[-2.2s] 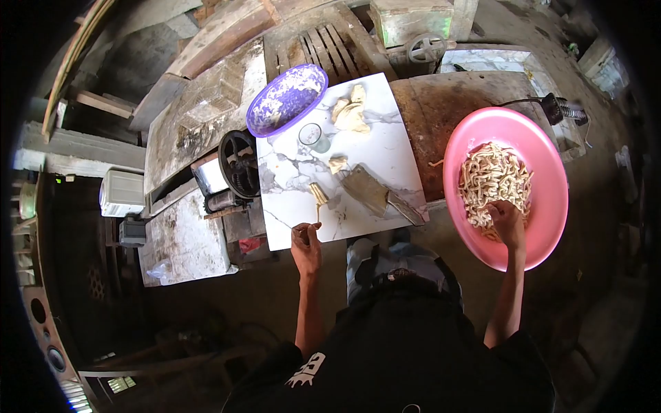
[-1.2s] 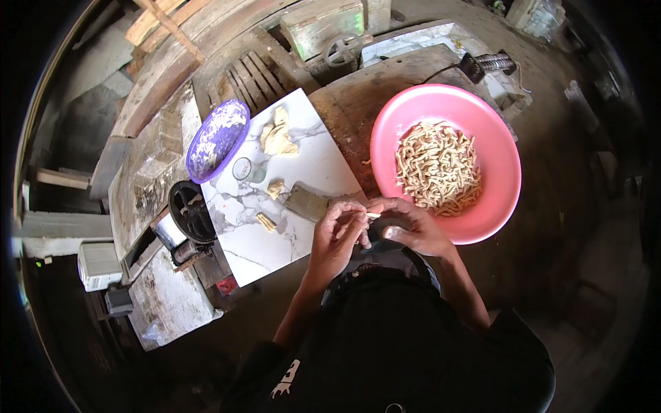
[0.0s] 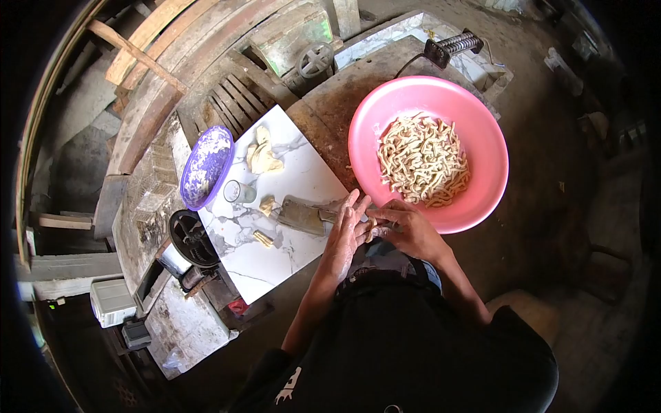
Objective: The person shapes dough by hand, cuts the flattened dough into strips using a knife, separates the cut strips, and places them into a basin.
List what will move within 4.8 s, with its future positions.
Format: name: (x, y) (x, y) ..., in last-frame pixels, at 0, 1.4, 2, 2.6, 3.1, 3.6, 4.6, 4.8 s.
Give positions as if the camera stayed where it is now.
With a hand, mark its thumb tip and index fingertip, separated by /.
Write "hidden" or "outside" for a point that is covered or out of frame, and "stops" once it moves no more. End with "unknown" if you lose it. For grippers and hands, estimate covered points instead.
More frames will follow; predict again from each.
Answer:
bunch of cut dough strips: (263, 239) (262, 238) (255, 240) (260, 240) (335, 247) (448, 199) hidden hidden
left hand: (344, 206)/(355, 192) (254, 236)/(252, 232) (249, 239)/(248, 237) (249, 234)/(251, 232) (255, 235)/(256, 232) (254, 242)/(254, 241) (335, 229)/(329, 218) (357, 229)/(354, 215)
right hand: (386, 234)/(373, 213) (271, 237)/(265, 230) (256, 237)/(258, 232) (265, 241)/(263, 236) (344, 251)/(344, 243) (446, 199)/(445, 192) (409, 212)/(397, 196) (455, 188)/(452, 168)

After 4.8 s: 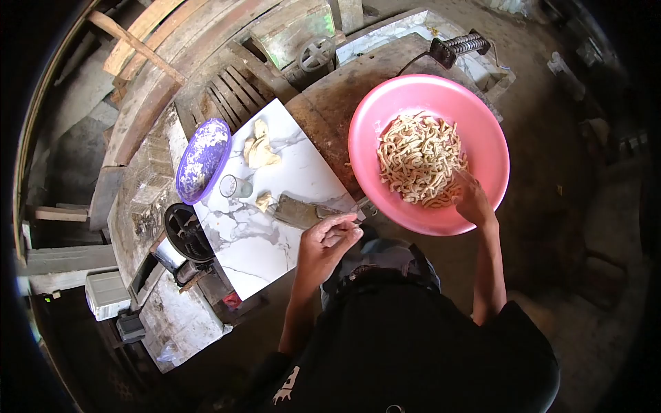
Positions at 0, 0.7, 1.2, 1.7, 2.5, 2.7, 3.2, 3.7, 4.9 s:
small dough lump: (264, 200) (264, 200) (266, 199) (256, 216) (263, 269) (275, 262) (308, 242) (254, 250) (257, 242)
left hand: (356, 230)/(353, 215) (310, 214)/(305, 205) (270, 202)/(263, 191) (243, 210)/(254, 210) (253, 253)/(275, 259) (253, 258)/(276, 262) (247, 261)/(254, 258) (250, 266)/(247, 257) (245, 245)/(247, 248)
right hand: (455, 190)/(453, 169) (450, 194)/(445, 183) (346, 225)/(341, 218) (294, 250)/(295, 240) (264, 282)/(254, 266) (289, 258)/(288, 244) (308, 252)/(303, 236) (261, 254)/(250, 245) (264, 240)/(264, 234)

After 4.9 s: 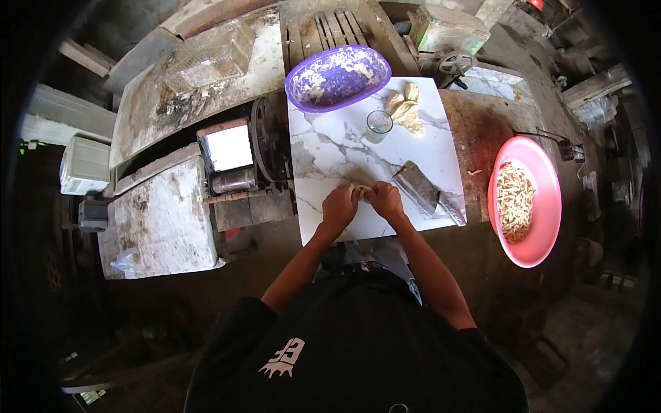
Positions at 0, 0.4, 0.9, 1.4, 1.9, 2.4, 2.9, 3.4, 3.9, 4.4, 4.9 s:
small dough lump: (364, 192) (361, 195) (368, 198) (367, 188) (368, 193) (373, 196) (364, 200) (373, 201) (395, 206) (399, 186) (397, 207)
left hand: (357, 189)/(351, 193) (364, 193)/(357, 197) (362, 193)/(355, 199) (368, 182)/(364, 196) (363, 176)/(353, 192) (366, 201)/(363, 186) (366, 215)/(362, 190) (372, 203)/(370, 189) (386, 209)/(390, 203) (397, 182)/(393, 176) (388, 213)/(394, 201)
right hand: (369, 193)/(373, 188) (365, 206)/(367, 193) (370, 205)/(370, 192) (371, 200)/(372, 185) (368, 195)/(369, 189) (383, 201)/(380, 191) (369, 214)/(370, 191) (378, 204)/(374, 190) (401, 217)/(401, 210) (410, 185)/(411, 186) (401, 219)/(405, 208)

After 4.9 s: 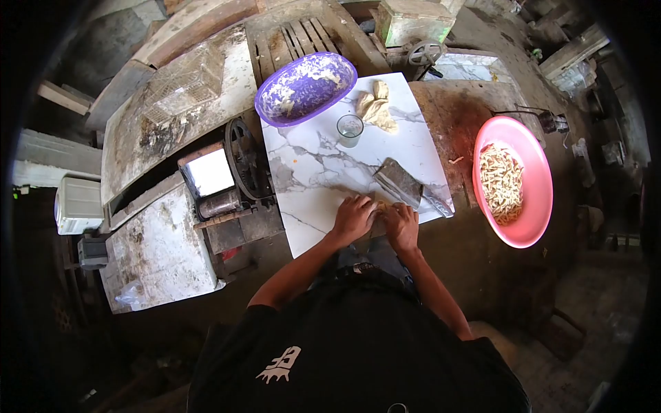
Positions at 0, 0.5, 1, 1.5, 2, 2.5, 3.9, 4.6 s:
small dough lump: (380, 208) (381, 189) (380, 200) (377, 194) (375, 191) (375, 205) (347, 196) (337, 188)
left hand: (372, 214)/(376, 202) (378, 184)/(369, 171) (378, 202)/(374, 192) (375, 201)/(369, 200) (374, 198)/(367, 191) (371, 206)/(372, 201) (343, 190)/(335, 204) (337, 182)/(339, 201)
right hand: (385, 219)/(388, 207) (395, 183)/(400, 182) (389, 213)/(387, 203) (380, 201)/(387, 198) (379, 190)/(381, 188) (377, 210)/(381, 203) (351, 198)/(355, 197) (345, 185)/(343, 180)

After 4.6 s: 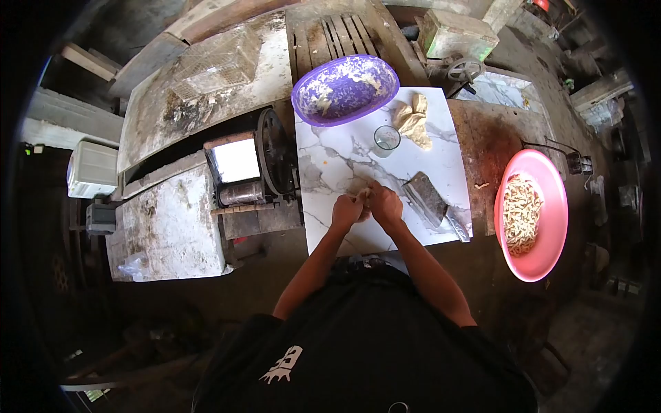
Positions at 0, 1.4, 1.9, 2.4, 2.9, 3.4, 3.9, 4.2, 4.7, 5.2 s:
left hand: (365, 191)/(364, 209) (368, 215)/(369, 204) (366, 204)/(364, 205) (364, 201)/(365, 196) (359, 209)/(363, 203) (366, 198)/(367, 193) (360, 201)/(355, 199) (366, 204)/(360, 205) (364, 201)/(364, 195) (357, 202)/(352, 191)
right hand: (372, 195)/(372, 189) (377, 201)/(376, 196) (370, 205)/(375, 199) (370, 193)/(375, 188) (375, 209)/(375, 202) (366, 198)/(374, 194) (372, 204)/(373, 192) (374, 216)/(374, 205) (370, 197)/(374, 193) (376, 210)/(373, 200)

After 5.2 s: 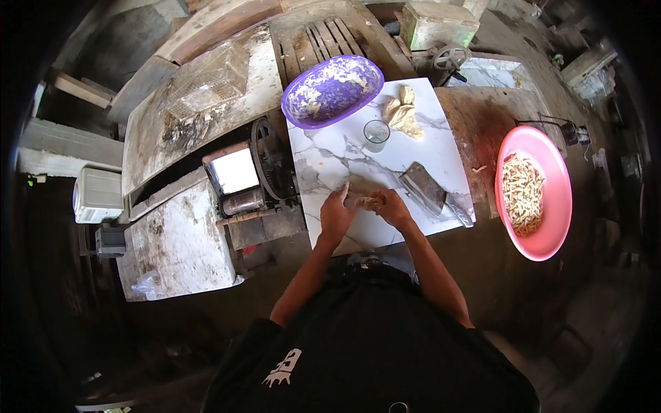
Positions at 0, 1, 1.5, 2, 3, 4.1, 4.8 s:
left hand: (355, 198)/(349, 188) (359, 224)/(356, 208) (363, 229)/(361, 205) (373, 233)/(368, 204) (373, 238)/(370, 207) stops
right hand: (375, 205)/(372, 195) (364, 192)/(370, 190) (376, 205)/(377, 191) (379, 209)/(372, 201) (379, 211)/(371, 200) (376, 213)/(369, 203) (375, 218)/(370, 211)

